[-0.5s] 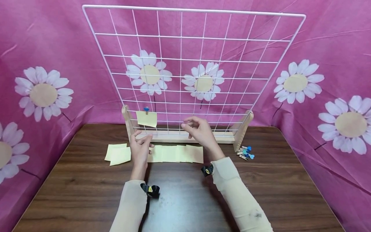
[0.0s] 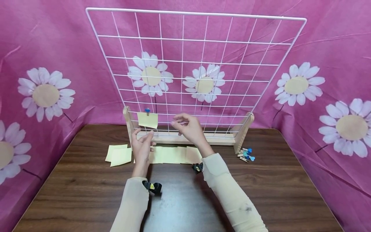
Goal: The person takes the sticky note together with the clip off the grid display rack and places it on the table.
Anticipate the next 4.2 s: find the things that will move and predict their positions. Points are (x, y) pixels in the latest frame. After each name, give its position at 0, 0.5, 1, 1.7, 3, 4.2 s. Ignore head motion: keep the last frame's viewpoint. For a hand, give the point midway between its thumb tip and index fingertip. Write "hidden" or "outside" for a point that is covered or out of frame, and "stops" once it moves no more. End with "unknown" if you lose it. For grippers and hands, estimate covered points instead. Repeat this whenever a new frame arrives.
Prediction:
left hand: (148, 130) (146, 128) (144, 126) (145, 124) (145, 123) (145, 127)
right hand: (175, 121) (164, 118) (154, 113) (148, 111) stops

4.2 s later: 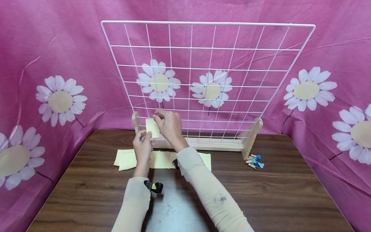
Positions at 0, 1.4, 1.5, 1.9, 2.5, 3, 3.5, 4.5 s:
yellow sticky note: (153, 128) (163, 135) (165, 135) (169, 137) (173, 137) (174, 138) (178, 139) (184, 140)
small wooden clip with blue top: hidden hidden hidden hidden hidden (203, 132) (210, 134) (231, 139)
left hand: (153, 132) (158, 141) (159, 141) (163, 142) (167, 141) (169, 142) (173, 145) (178, 148)
right hand: (155, 115) (172, 118) (175, 118) (184, 120) (198, 123) (208, 128) (216, 130) (239, 137)

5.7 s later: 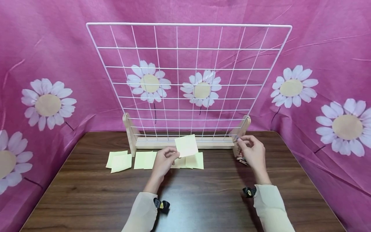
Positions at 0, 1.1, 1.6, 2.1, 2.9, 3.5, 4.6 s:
yellow sticky note: (187, 146) (198, 153) (201, 154) (204, 157) stops
small wooden clip with blue top: (236, 142) (246, 150) (248, 153) (249, 155) (248, 158) (247, 158) (245, 158)
left hand: (182, 154) (193, 159) (196, 161) (200, 163) (201, 163) (200, 163) (197, 162)
right hand: (244, 140) (255, 148) (257, 151) (257, 154) (255, 156) (255, 157) (253, 153)

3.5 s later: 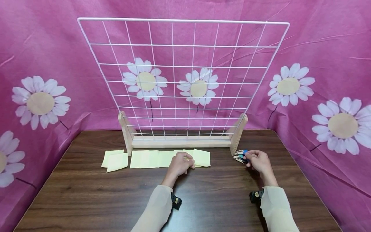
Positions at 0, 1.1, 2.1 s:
left hand: (197, 161) (194, 161) (173, 158)
right hand: (251, 155) (250, 152) (230, 150)

